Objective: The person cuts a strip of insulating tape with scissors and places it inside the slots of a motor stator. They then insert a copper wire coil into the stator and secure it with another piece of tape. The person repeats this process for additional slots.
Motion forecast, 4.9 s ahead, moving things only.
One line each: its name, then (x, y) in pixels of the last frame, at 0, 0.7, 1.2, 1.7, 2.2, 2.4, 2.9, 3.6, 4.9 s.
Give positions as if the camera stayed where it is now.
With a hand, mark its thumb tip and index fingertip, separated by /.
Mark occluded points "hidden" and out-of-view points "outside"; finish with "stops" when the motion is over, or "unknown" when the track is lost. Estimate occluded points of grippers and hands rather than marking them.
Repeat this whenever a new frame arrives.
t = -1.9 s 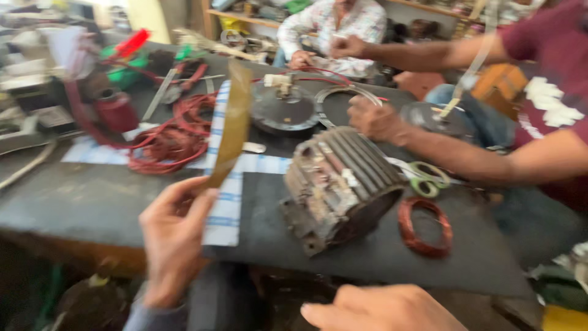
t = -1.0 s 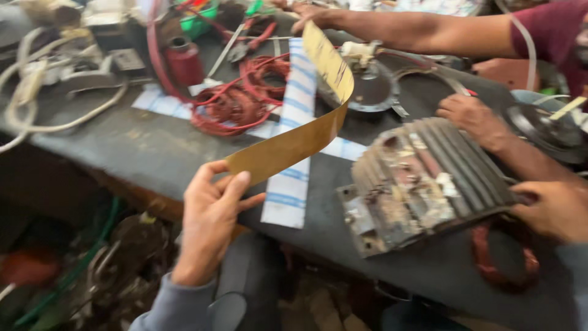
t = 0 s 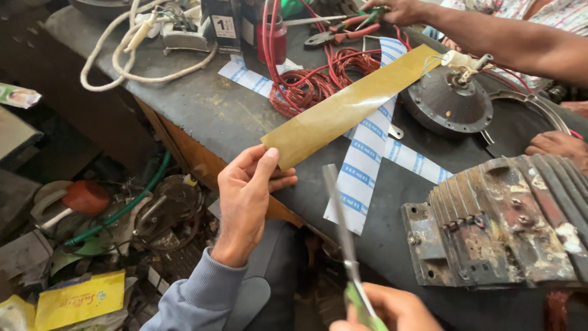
long yellow insulating strip: (354, 104) (365, 107) (364, 106) (364, 106) (363, 104) (365, 101) (366, 106) (365, 107) (339, 127)
green-handled scissors: (352, 271) (309, 218) (308, 214) (308, 213) (308, 213) (308, 213) (298, 209) (298, 207) (360, 162)
left hand: (274, 151)/(283, 145) (267, 150)/(270, 137) (266, 148)/(270, 136) (265, 147)/(269, 135) (262, 145)/(268, 134) (259, 144)/(268, 139) (253, 141)/(263, 146) (254, 143)/(264, 149) outside/(431, 308)
right hand: (331, 321)/(351, 319) (298, 251)/(314, 266) (297, 247)/(315, 262) (298, 246)/(315, 261) (299, 245)/(313, 258) (297, 245)/(312, 257) (284, 238)/(305, 256) (287, 237)/(302, 249) outside/(449, 312)

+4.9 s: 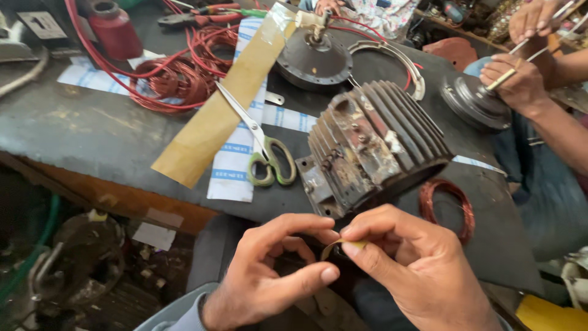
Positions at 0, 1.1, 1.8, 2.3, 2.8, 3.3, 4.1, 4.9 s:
small yellow insulation piece: (342, 245) (360, 264) (360, 250) (358, 251) (358, 252) (362, 245) hidden (390, 248)
left hand: (326, 274)/(332, 236) (342, 254)/(351, 241) (355, 256)/(357, 231) (341, 260)/(355, 237) (341, 262)/(357, 240) (360, 259)/(362, 236) (381, 255)/(382, 246) (371, 256)/(370, 241)
right hand: (357, 252)/(354, 236) (362, 276)/(351, 252) (373, 258)/(367, 244) (370, 267)/(363, 239) (372, 268)/(360, 236) (372, 257)/(365, 244) (385, 259)/(370, 257) (396, 260)/(387, 240)

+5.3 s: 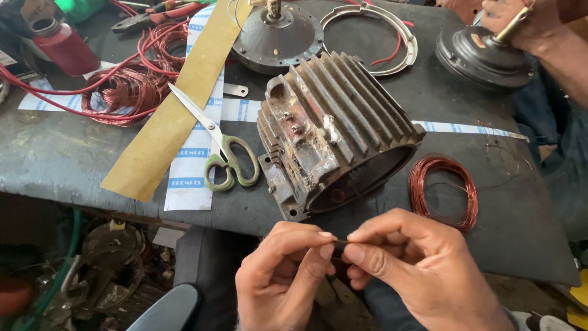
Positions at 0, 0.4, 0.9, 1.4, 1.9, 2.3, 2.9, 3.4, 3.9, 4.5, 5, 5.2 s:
small yellow insulation piece: (340, 244) (344, 244) (354, 252) (359, 256) (357, 253) (351, 250) (358, 246) (358, 250) (365, 241) (361, 242) (369, 251) (368, 256)
left hand: (325, 252)/(327, 237) (340, 260)/(340, 233) (346, 267)/(350, 239) (327, 271)/(354, 239) (334, 270)/(349, 240) (329, 269)/(346, 234) (338, 271)/(347, 237) (329, 269)/(345, 226) (335, 263)/(347, 223) (327, 263)/(338, 219) (328, 271)/(341, 234) (334, 270)/(343, 238)
right hand: (359, 254)/(355, 241) (367, 253)/(361, 222) (373, 260)/(363, 227) (377, 260)/(360, 211) (381, 263)/(364, 190) (373, 258)/(367, 204) (375, 259)/(377, 225) (370, 260)/(368, 213) (367, 257)/(354, 209) (379, 248)/(378, 211) (363, 259)/(366, 212) (360, 262)/(353, 234)

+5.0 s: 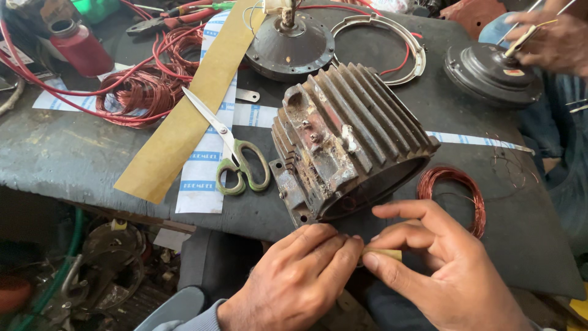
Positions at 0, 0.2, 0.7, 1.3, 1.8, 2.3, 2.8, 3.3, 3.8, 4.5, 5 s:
small yellow insulation piece: (381, 256) (380, 260) (434, 191) (416, 198) (416, 201) (413, 197) (409, 199) (413, 200) (411, 229) (384, 235) (379, 233)
left hand: (342, 274)/(355, 238) (347, 273)/(357, 242) (284, 220)/(269, 172) (172, 177)/(138, 125) (161, 170)/(124, 118) (184, 173)/(147, 125) (208, 177)/(169, 131) (293, 218)/(260, 174) (363, 254)/(381, 212) (338, 247)/(365, 220) (340, 248)/(362, 224)
right hand: (374, 263)/(377, 217) (371, 266)/(363, 238) (462, 209)/(440, 199) (441, 211)/(424, 201) (442, 214)/(425, 206) (439, 211)/(422, 201) (435, 213)/(416, 204) (425, 220)/(417, 207) (413, 243)/(409, 223) (381, 247)/(388, 216) (389, 240)/(390, 217)

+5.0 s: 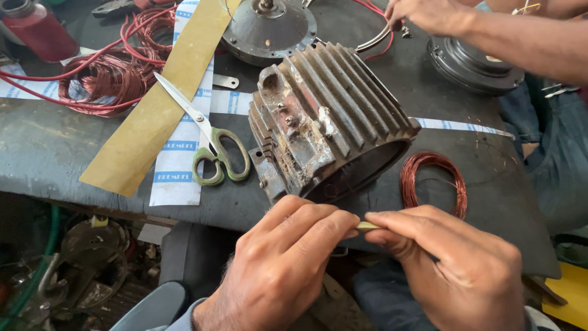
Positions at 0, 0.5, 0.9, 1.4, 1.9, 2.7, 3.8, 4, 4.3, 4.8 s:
small yellow insulation piece: (367, 225) (350, 233) (361, 177) (360, 176) (359, 175) hidden hidden (347, 159) (350, 157) hidden
finned metal motor stator: (331, 125) (331, 125) (331, 125) (331, 125) (331, 125) (331, 125) (324, 125) (316, 127) stops
left hand: (328, 241)/(350, 217) (312, 244)/(337, 220) (332, 283)/(339, 256) (311, 308)/(322, 308) (312, 308)/(323, 308) (313, 311)/(322, 311) (270, 98)/(276, 100) (264, 111)/(270, 108) (264, 106)/(272, 108) (259, 112)/(261, 117)
right hand: (378, 232)/(379, 208) (355, 248)/(357, 218) (365, 189)/(373, 176) (340, 165)/(356, 159) (344, 167)/(358, 165) (336, 165)/(350, 161) (340, 166)/(348, 159) (345, 166)/(352, 162) stops

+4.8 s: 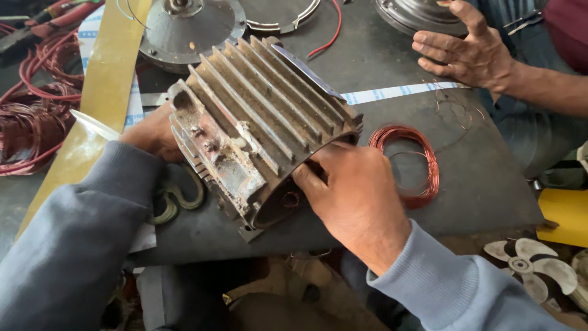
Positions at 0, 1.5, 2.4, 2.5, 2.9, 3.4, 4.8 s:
left hand: (206, 126)/(210, 130) (207, 133)/(212, 127) (202, 137)/(206, 135) (201, 127)/(211, 125) (214, 131)/(216, 127) (203, 108)/(216, 111) (199, 135)/(203, 126)

